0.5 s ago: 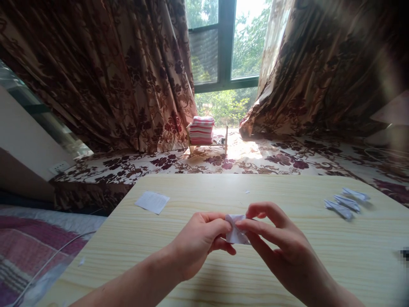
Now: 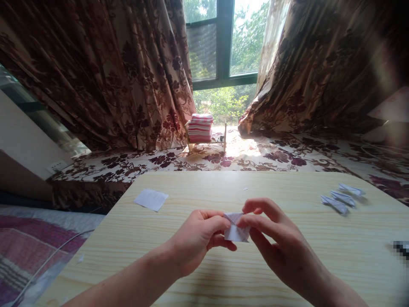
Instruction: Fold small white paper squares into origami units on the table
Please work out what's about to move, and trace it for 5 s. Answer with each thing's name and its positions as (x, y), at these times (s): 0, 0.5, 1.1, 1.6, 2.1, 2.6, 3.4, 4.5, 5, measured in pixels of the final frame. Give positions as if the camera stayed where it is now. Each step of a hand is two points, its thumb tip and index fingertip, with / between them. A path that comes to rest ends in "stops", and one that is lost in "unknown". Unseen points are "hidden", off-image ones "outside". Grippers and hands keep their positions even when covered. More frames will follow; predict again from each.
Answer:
small creased white paper: (236, 229) (237, 229) (239, 224) (239, 230) (233, 204) (237, 220) (233, 227) (239, 221) (236, 229)
left hand: (235, 228)/(243, 231) (240, 221)/(247, 234) (236, 214)/(245, 227) (238, 220)/(243, 229) (227, 203)/(230, 204) (237, 215)/(238, 227) (233, 214)/(234, 229) (234, 215)/(237, 217) (231, 221)/(233, 236)
right hand: (251, 225)/(238, 226) (250, 224)/(237, 226) (242, 215)/(240, 222) (242, 217)/(241, 227) (239, 209)/(231, 211) (238, 220)/(233, 220) (241, 224)/(231, 222) (243, 210)/(244, 227) (238, 220)/(236, 226)

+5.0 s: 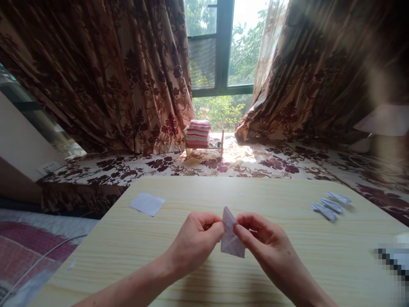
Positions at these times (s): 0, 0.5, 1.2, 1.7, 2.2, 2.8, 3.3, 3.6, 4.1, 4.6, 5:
small creased white paper: (231, 235) (232, 240) (233, 240) (234, 231) (237, 233) (237, 234) (234, 241) (234, 241) (242, 238) outside outside
left hand: (226, 226)/(228, 242) (225, 229)/(225, 245) (229, 229)/(228, 241) (229, 229)/(225, 239) (236, 237)/(228, 256) (237, 237)/(227, 257) (231, 232)/(228, 249) (230, 230)/(226, 249) (239, 237)/(237, 257) outside outside
right hand: (233, 226)/(230, 232) (235, 228)/(230, 233) (235, 231)/(229, 232) (237, 217)/(236, 236) (237, 218)/(235, 235) (238, 218)/(237, 239) (233, 227)/(233, 244) (232, 225)/(234, 244) (246, 226)/(235, 232) outside outside/(238, 306)

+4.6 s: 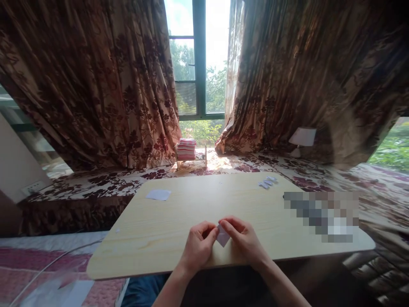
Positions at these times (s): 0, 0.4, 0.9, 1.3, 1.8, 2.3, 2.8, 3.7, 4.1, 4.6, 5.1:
small creased white paper: (222, 235) (223, 236) (218, 232) (216, 237) (212, 231) (220, 228) (224, 227) (224, 232) (227, 239) (222, 228) (217, 225)
left hand: (221, 227)/(223, 236) (221, 232)/(223, 240) (216, 227)/(217, 232) (211, 226)/(212, 232) (207, 222)/(208, 225) (218, 230)/(219, 240) (221, 232)/(223, 243) (220, 232)/(222, 242) (224, 235)/(225, 245) (218, 230)/(221, 238) (213, 227)/(216, 233)
right hand: (222, 221)/(219, 227) (223, 222)/(221, 217) (218, 225)/(216, 219) (216, 227)/(214, 221) (218, 227)/(215, 223) (222, 223)/(219, 217) (225, 222)/(223, 215) (224, 221)/(222, 214) (222, 222)/(219, 216) (221, 222)/(218, 216) (226, 217)/(223, 211)

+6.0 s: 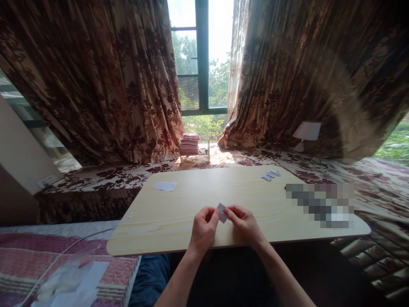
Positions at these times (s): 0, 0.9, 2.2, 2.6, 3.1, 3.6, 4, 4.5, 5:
small creased white paper: (222, 213) (231, 222) (216, 184) (216, 184) (217, 185) (218, 185) (218, 182) stops
left hand: (220, 211)/(222, 217) (227, 218)/(229, 226) (214, 184)/(215, 190) (214, 186)/(219, 186) (214, 185)/(217, 188) (214, 186)/(218, 189) (212, 186)/(214, 176) stops
right hand: (224, 209)/(221, 205) (229, 206)/(227, 201) (218, 183)/(216, 179) (220, 186)/(217, 181) (219, 188)/(216, 182) (221, 183)/(217, 185) (220, 178)/(216, 183) (218, 182)/(213, 181) (218, 181)/(213, 181)

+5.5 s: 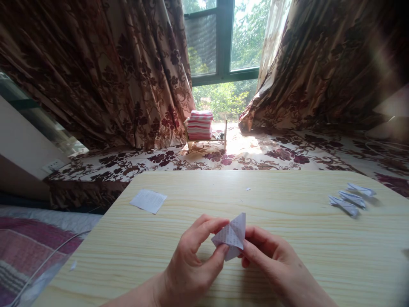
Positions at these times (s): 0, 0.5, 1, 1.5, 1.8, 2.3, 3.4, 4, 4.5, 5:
small creased white paper: (232, 236) (231, 242) (225, 233) (226, 226) (220, 226) (222, 237) (217, 241) (235, 245) (236, 243) (233, 250)
left hand: (223, 244)/(232, 225) (220, 235)/(228, 238) (225, 224)/(229, 241) (223, 218)/(230, 235) (219, 216)/(227, 227) (220, 223)/(226, 242) (211, 219)/(222, 225) (227, 235)/(239, 242) (225, 233)/(237, 246) (219, 227)/(229, 240)
right hand: (234, 238)/(223, 240) (233, 241)/(225, 243) (243, 240)/(238, 228) (245, 253)/(237, 253) (238, 268)/(224, 269) (234, 261)/(223, 245) (233, 251)/(231, 234) (242, 241)/(238, 227) (243, 239)/(240, 226) (239, 246)/(236, 232)

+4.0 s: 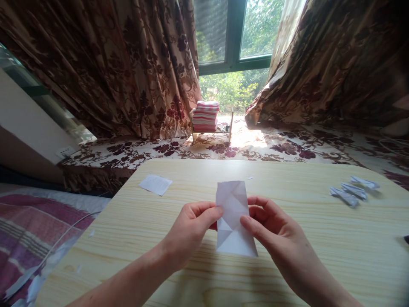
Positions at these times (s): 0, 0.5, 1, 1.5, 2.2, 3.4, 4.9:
small creased white paper: (235, 218) (236, 218) (232, 223) (229, 227) (233, 222) (231, 237) (232, 241)
left hand: (228, 210)/(239, 217) (226, 209)/(236, 220) (221, 204)/(229, 215) (222, 202)/(227, 215) (229, 217)/(234, 226) (216, 218)/(217, 225) (226, 245)/(229, 239)
right hand: (242, 214)/(238, 206) (242, 213)/(240, 205) (238, 219)/(236, 210) (234, 223)/(231, 218) (237, 218)/(233, 215) (242, 234)/(236, 220) (239, 227)/(232, 225)

